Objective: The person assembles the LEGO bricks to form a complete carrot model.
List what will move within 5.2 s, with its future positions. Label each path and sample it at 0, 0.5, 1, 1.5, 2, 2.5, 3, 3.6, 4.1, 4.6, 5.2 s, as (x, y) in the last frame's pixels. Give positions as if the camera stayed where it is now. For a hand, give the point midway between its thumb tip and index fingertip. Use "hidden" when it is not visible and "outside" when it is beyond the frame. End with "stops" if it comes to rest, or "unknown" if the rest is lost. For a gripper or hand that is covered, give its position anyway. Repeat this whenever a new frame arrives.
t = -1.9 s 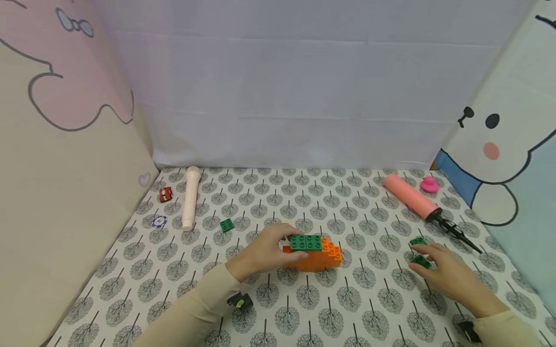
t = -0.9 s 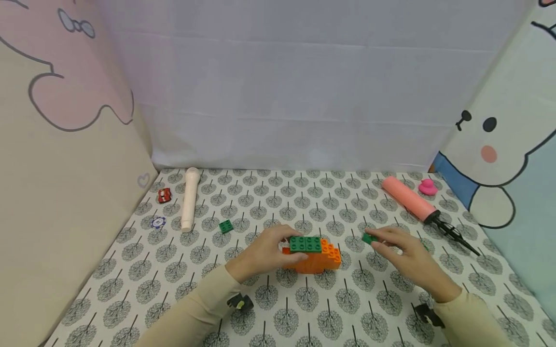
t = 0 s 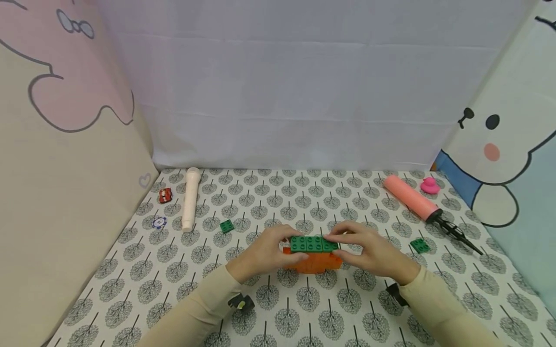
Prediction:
small green LEGO brick: (420, 246) (420, 246) (420, 246) (420, 246) (416, 241) (365, 230) (340, 239) stops
left hand: (306, 250) (306, 250) (306, 249) (306, 248) (305, 249) (305, 249) (306, 250) (305, 250) (306, 250) (290, 243) (230, 224)
right hand: (329, 247) (329, 248) (370, 236) (406, 246) (410, 241) (364, 229) (338, 241) (334, 242) stops

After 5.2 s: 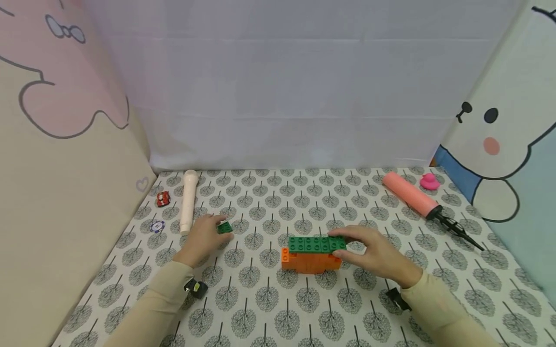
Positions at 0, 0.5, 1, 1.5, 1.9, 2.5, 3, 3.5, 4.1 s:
small green LEGO brick: (224, 227) (233, 224) (273, 230) (288, 240) stops
left hand: (228, 226) (235, 225) (276, 232) (290, 241) stops

